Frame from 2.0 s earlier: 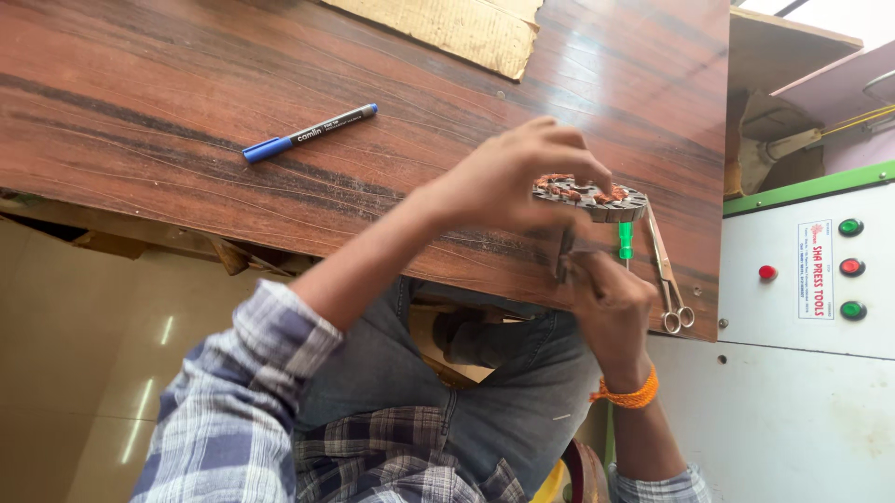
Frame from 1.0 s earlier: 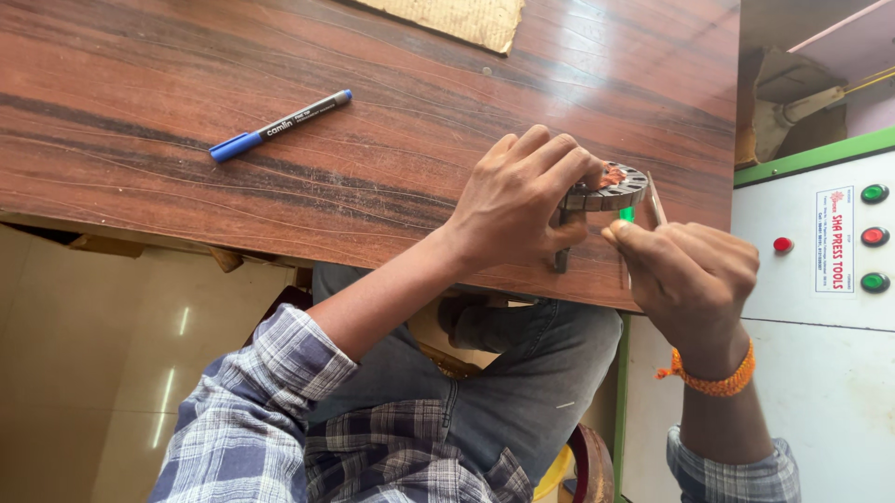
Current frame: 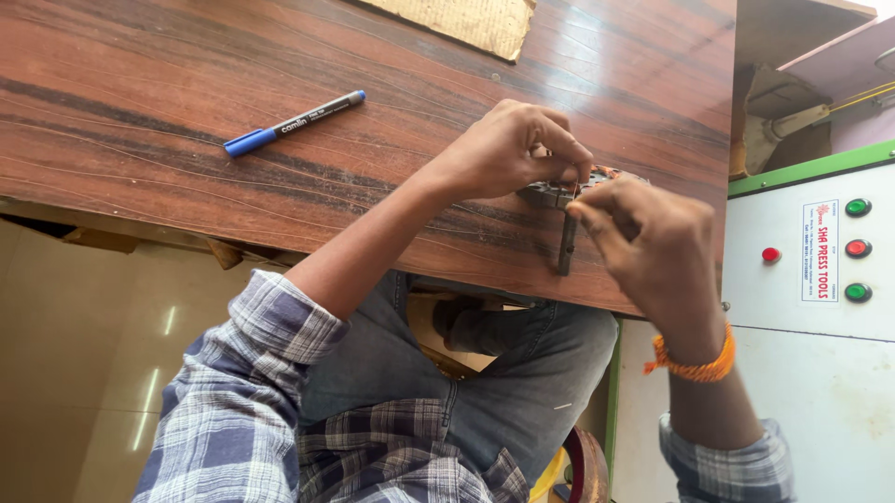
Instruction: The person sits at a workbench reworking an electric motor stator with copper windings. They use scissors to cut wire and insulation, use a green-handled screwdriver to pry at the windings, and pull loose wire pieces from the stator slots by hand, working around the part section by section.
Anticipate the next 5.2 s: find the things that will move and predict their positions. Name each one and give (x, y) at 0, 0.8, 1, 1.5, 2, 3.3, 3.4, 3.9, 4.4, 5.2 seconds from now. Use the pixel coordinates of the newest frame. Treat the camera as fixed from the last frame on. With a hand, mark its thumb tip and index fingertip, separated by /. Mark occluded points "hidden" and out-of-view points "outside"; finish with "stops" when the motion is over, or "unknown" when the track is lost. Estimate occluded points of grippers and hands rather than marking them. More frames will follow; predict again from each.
motor stator with copper windings and shaft: (582, 187) (593, 190) (586, 190) (574, 189) (575, 183) (573, 190) (574, 191) (568, 187) (560, 190) (566, 181)
left hand: (576, 173)/(590, 169) (582, 217)/(610, 185) (568, 205)/(596, 176) (567, 207)/(585, 168) (566, 202)/(581, 163) (552, 211)/(570, 177) (554, 210)/(571, 176) (580, 196)/(575, 145) (560, 170)/(578, 167) (555, 169)/(575, 165)
right hand: (578, 205)/(591, 199) (622, 253)/(622, 245) (634, 245)/(638, 236) (611, 189)/(614, 185) (609, 158)/(605, 149) (608, 207)/(613, 203) (611, 193)/(616, 188) (595, 138)/(602, 140) (583, 163)/(599, 160) (551, 217)/(549, 207)

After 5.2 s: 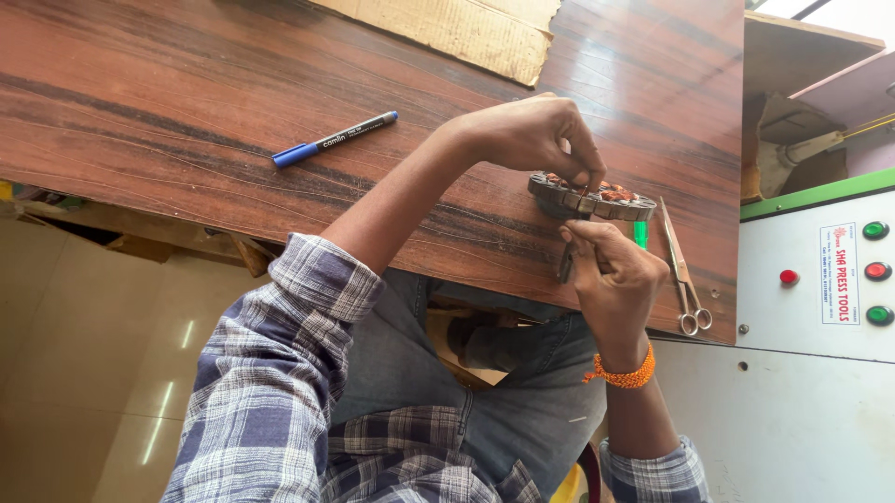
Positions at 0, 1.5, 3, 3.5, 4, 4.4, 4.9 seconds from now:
motor stator with copper windings and shaft: (590, 197) (596, 206) (606, 210) (606, 210) (604, 213) (598, 218) (604, 209)
left hand: (580, 185)/(599, 182) (602, 221)/(604, 182) (599, 233)/(626, 194) (589, 232)/(610, 196) (598, 240)/(611, 196) (618, 201)/(628, 192) (597, 201)/(615, 197)
right hand: (575, 232)/(573, 222) (638, 155)/(639, 162) (598, 265)/(595, 260) (651, 248)/(652, 247) (650, 169)/(651, 182) (631, 157)/(630, 162) (589, 248)/(596, 244)

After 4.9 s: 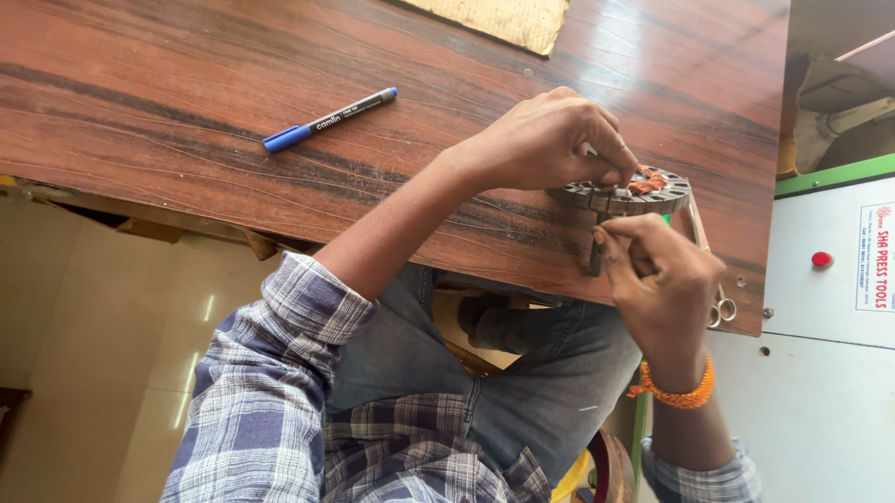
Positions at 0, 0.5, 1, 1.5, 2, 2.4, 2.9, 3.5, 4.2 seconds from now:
left hand: (614, 182)/(634, 178) (614, 227)/(640, 178) (591, 210)/(617, 174) (610, 215)/(623, 173) (607, 213)/(618, 176) (605, 216)/(617, 177) (644, 181)/(621, 136) (604, 173)/(623, 168) (592, 226)/(626, 163)
right hand: (603, 233)/(611, 230) (646, 248)/(645, 242) (641, 214)/(646, 217) (660, 200)/(660, 201) (661, 191)/(660, 188) (667, 162)/(664, 166) (657, 144)/(646, 141) (606, 219)/(613, 215) (587, 256)/(584, 250)

